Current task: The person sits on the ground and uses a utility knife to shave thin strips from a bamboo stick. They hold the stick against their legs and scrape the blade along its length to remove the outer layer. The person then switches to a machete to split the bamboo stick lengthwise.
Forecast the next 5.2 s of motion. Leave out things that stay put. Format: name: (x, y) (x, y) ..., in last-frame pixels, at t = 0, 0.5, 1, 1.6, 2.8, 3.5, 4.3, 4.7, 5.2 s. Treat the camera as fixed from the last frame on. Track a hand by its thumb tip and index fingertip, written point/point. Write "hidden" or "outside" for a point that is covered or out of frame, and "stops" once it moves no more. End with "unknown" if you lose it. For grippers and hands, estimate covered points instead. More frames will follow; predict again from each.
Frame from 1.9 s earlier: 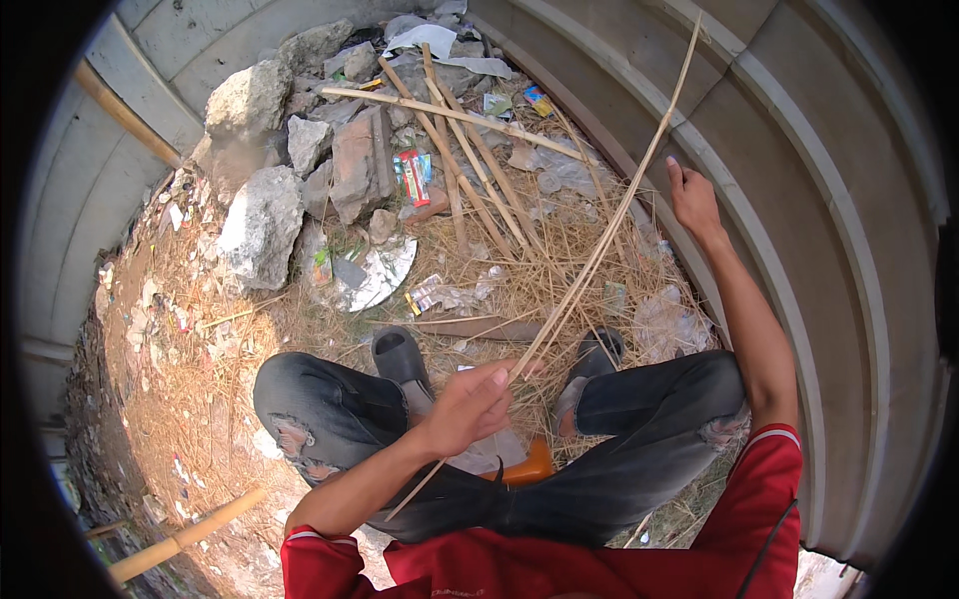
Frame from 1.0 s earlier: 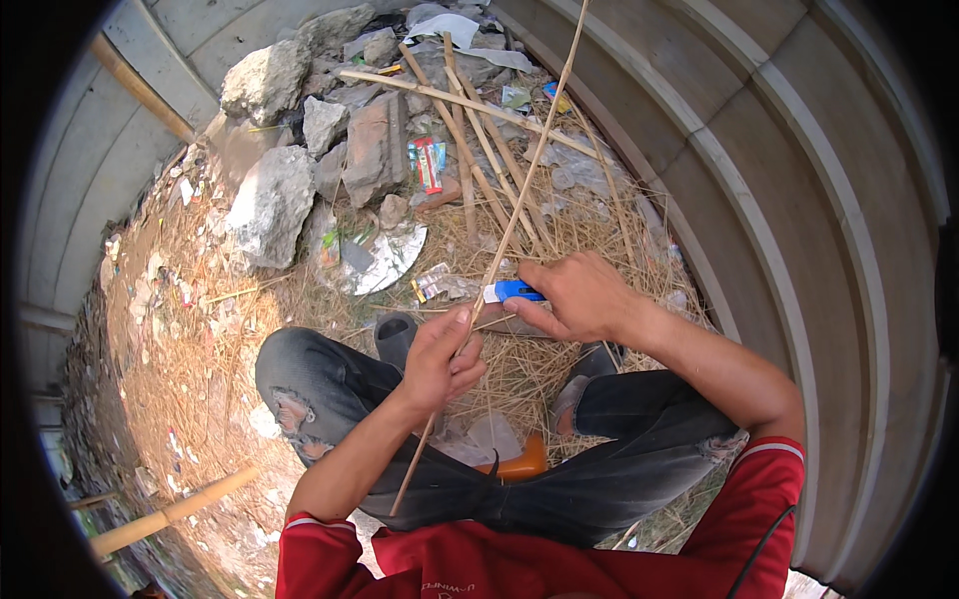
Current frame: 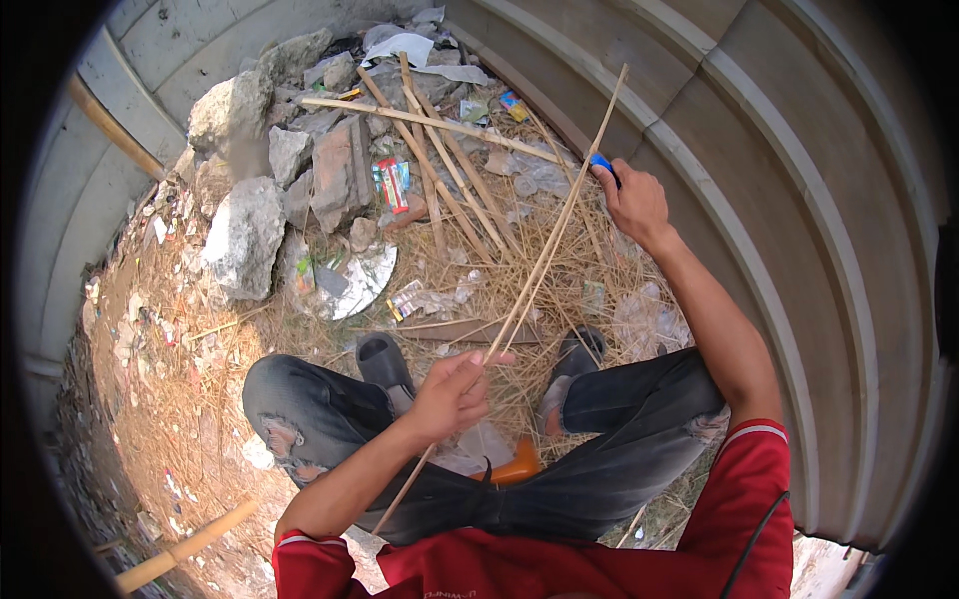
long thin bamboo strip: (527, 292) (533, 286) (544, 281) (509, 273) (523, 289) (525, 286) (535, 293) (482, 250) (472, 259)
blue utility knife: (604, 166) (629, 170) (655, 159) (582, 192) (592, 171) (617, 168) (652, 163) (568, 211) (486, 309)
left hand: (477, 353)/(510, 359) (476, 349)/(515, 360) (492, 366)/(511, 359) (475, 344)/(494, 335) (477, 356)/(507, 360) (480, 360)/(506, 359) (490, 368)/(505, 361) (465, 337)/(478, 320) (458, 329)/(470, 315)
right hand: (598, 166)/(614, 181) (620, 153)/(622, 177) (621, 154)/(623, 154) (582, 192)/(594, 213) (586, 170)/(597, 189) (586, 171)/(600, 147) (627, 143)/(623, 149) (557, 216)/(573, 232) (479, 317)/(504, 311)

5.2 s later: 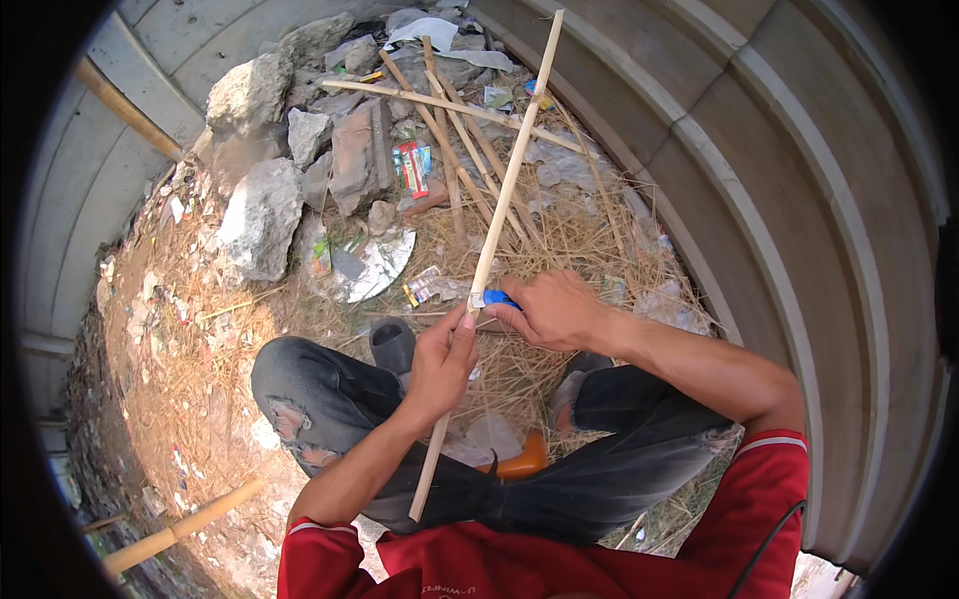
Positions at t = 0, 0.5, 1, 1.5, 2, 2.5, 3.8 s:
long thin bamboo strip: (490, 249) (547, 298) (533, 270) (496, 265) (548, 297) stops
blue utility knife: (502, 299) (642, 160) (645, 155) (502, 305) (636, 168) (632, 169) (663, 164)
left hand: (473, 320)/(485, 305) (507, 364)/(527, 363) (488, 341)/(519, 334) (462, 321)/(488, 330) (496, 356)/(528, 357) (498, 357)/(525, 357) (503, 360)/(523, 355)
right hand: (494, 308)/(521, 303) (634, 156)/(646, 170) (639, 157)/(647, 182) (492, 316)/(508, 307) (626, 167)/(639, 186) (616, 168)/(639, 178) (640, 165)/(646, 168)

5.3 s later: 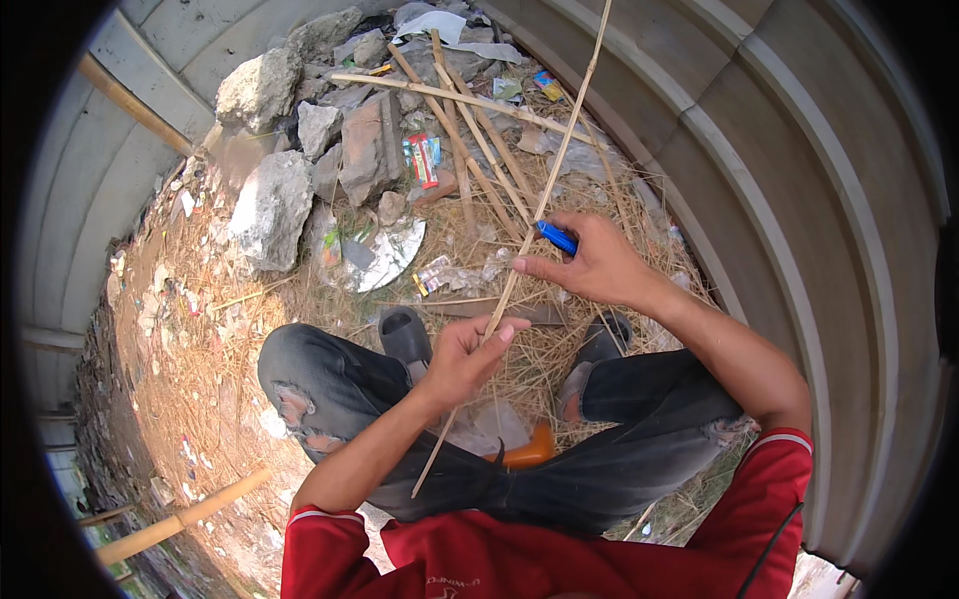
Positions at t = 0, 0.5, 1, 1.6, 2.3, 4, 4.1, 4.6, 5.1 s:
long thin bamboo strip: (521, 255) (511, 251) (500, 251) (522, 251) (512, 241) (533, 256) (524, 260) (552, 269) (562, 280)
blue utility knife: (557, 238) (549, 230) (537, 214) (586, 162) (557, 221) (572, 217) (574, 213) (646, 160) (709, 153)
left hand: (508, 328)/(524, 325) (478, 311)/(514, 306) (474, 313)/(503, 311) (485, 329)/(505, 326) (480, 315)/(501, 312) (489, 332)/(508, 335) (484, 332)/(504, 335) (501, 345)/(518, 347) (501, 352)/(524, 357)
right hand: (524, 263)/(552, 249) (536, 239)/(550, 239) (525, 223)/(545, 223) (574, 164)/(581, 170) (544, 231)/(561, 233) (570, 217)/(581, 227) (569, 215)/(580, 221) (636, 161)/(643, 164) (684, 146)/(693, 141)

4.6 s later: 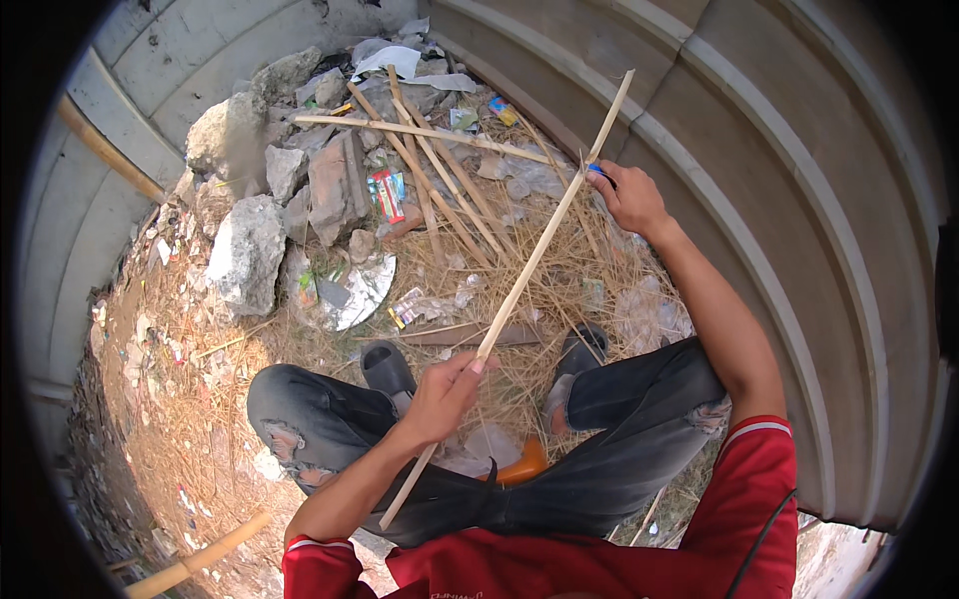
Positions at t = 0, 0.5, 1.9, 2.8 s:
long thin bamboo strip: (518, 288) (529, 296) (474, 267) (522, 286)
blue utility knife: (599, 172) (659, 157) (478, 320) (614, 163)
left hand: (478, 364)/(495, 365) (479, 370)/(502, 373) (457, 342)/(473, 336) (484, 367)/(497, 363)
right hand: (590, 174)/(597, 176) (634, 154)/(643, 147) (474, 333)/(488, 323) (602, 162)/(615, 169)

